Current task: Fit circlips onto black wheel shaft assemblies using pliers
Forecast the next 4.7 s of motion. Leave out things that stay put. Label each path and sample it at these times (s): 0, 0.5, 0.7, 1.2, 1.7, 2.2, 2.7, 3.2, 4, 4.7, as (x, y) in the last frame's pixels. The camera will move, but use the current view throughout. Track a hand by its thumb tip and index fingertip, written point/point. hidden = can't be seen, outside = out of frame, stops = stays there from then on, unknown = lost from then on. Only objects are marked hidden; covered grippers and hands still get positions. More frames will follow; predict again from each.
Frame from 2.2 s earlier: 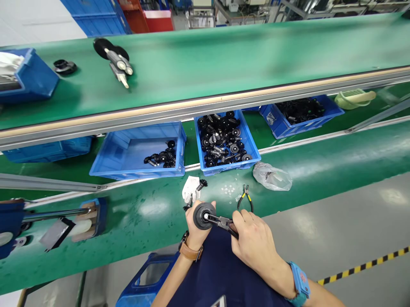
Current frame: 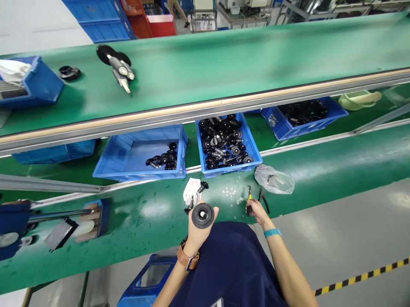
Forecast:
black wheel shaft assembly: (203, 215) (205, 218) (204, 219) (205, 218) (204, 220) (204, 221) (205, 221) (206, 222) (201, 220) (203, 224)
yellow-and-black pliers: (249, 200) (232, 224) (226, 228) (228, 228) (226, 233) (225, 235) (225, 235) (226, 234) (248, 195) (249, 202)
left hand: (217, 207)/(208, 217) (218, 208)/(209, 218) (216, 208)/(207, 220) (216, 209)/(209, 219) (214, 209)/(207, 220) (214, 212)/(207, 221) (215, 214)/(209, 223) (216, 216)/(211, 223) (215, 212)/(203, 222) (223, 218)/(208, 225)
right hand: (243, 198)/(245, 198) (237, 229)/(234, 220) (235, 232)/(232, 224) (236, 233)/(233, 225) (237, 236)/(231, 225) (244, 239)/(235, 232) (246, 235)/(237, 233) (246, 234)/(239, 231) (248, 201)/(250, 199) (263, 205)/(270, 204)

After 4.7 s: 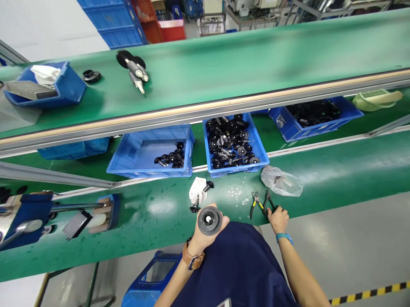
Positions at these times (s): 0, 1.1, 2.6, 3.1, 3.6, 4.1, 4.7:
black-handled pliers: (268, 200) (257, 203) (235, 220) (236, 220) (231, 220) stops
right hand: (269, 207)/(276, 206) (255, 208)/(256, 211) (242, 231)/(238, 223) (246, 231)/(238, 221) (245, 230)/(238, 222) (252, 231)/(242, 227) (250, 232)/(241, 228)

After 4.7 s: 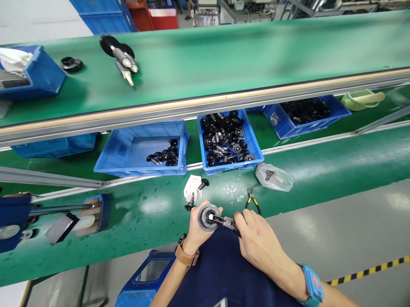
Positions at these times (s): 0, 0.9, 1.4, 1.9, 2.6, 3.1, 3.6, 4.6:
black-handled pliers: (229, 223) (234, 214) (265, 196) stops
yellow-and-black pliers: (251, 199) (251, 199) (251, 199) (251, 198) (242, 215) (236, 219) (235, 222) (233, 221)
left hand: (222, 210)/(210, 218) (220, 204)/(211, 213) (223, 208)/(212, 214) (224, 211)/(212, 216) (219, 206)/(211, 216) (219, 208)/(210, 217) (219, 209)/(210, 218) (213, 207)/(207, 214)
right hand: (245, 229)/(236, 225) (238, 215)/(234, 205) (258, 199)/(268, 196) (247, 202)/(252, 200) (237, 229)/(235, 219) (237, 228)/(236, 220) (238, 227)/(236, 218) (235, 223)/(235, 223)

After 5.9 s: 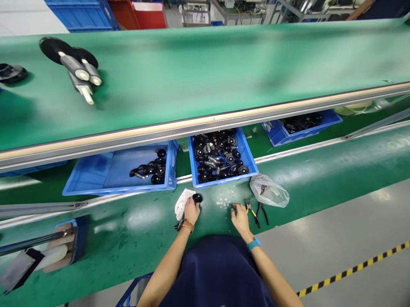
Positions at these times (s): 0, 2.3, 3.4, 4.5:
black wheel shaft assembly: (197, 199) (208, 224) (198, 232) (194, 235)
black-handled pliers: (261, 211) (261, 211) (241, 224) (227, 237)
left hand: (196, 203)/(196, 198) (223, 224)/(215, 231) (216, 231)/(213, 239) (213, 232)/(209, 243)
right hand: (230, 207)/(231, 204) (236, 211)/(237, 208) (238, 234)/(235, 229) (227, 242)/(225, 232)

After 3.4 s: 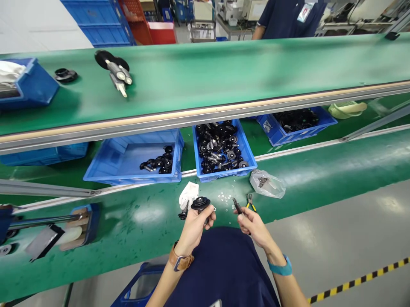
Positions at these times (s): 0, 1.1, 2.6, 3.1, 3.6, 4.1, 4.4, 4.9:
black wheel shaft assembly: (201, 204) (197, 206) (201, 207) (206, 218) (207, 224) stops
black-handled pliers: (239, 209) (226, 216) (227, 218) (235, 220) (228, 228) stops
left hand: (216, 205)/(213, 215) (213, 206)/(210, 218) (216, 209)/(211, 219) (216, 218)/(215, 214) (219, 225)/(217, 224) (220, 225)/(217, 225) stops
right hand: (236, 216)/(234, 214) (226, 221)/(224, 213) (233, 221)/(227, 206) (236, 222)/(231, 214) (235, 230)/(229, 224) (237, 231)/(232, 229) (240, 232)/(235, 232) (241, 234)/(236, 234)

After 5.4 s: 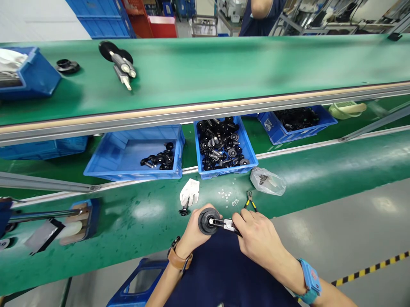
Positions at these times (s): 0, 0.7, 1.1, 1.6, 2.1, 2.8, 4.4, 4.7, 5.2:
black wheel shaft assembly: (209, 221) (209, 221) (209, 220) (209, 220) (207, 214) (206, 211) (203, 207) (205, 209) (208, 213)
black-handled pliers: (229, 225) (228, 225) (228, 224) (228, 222) (226, 220) (222, 220) (263, 203) stops
yellow-and-black pliers: (250, 201) (250, 201) (250, 201) (250, 201) (250, 201) (250, 201) (249, 202) (249, 203) (241, 220)
left hand: (221, 219)/(217, 221) (220, 217)/(217, 221) (219, 218)/(217, 219) (218, 220)/(218, 219) (216, 210)/(215, 211) (215, 209)/(214, 206) (214, 206)/(210, 204) (218, 210)/(215, 209) (216, 211)/(216, 209)
right hand: (244, 228)/(238, 229) (246, 229)/(237, 229) (245, 227)/(237, 228) (241, 221)/(236, 223) (237, 225)/(233, 224) (229, 228)/(229, 226) (244, 207)/(253, 204) (244, 207)/(247, 206) (241, 226)/(238, 217)

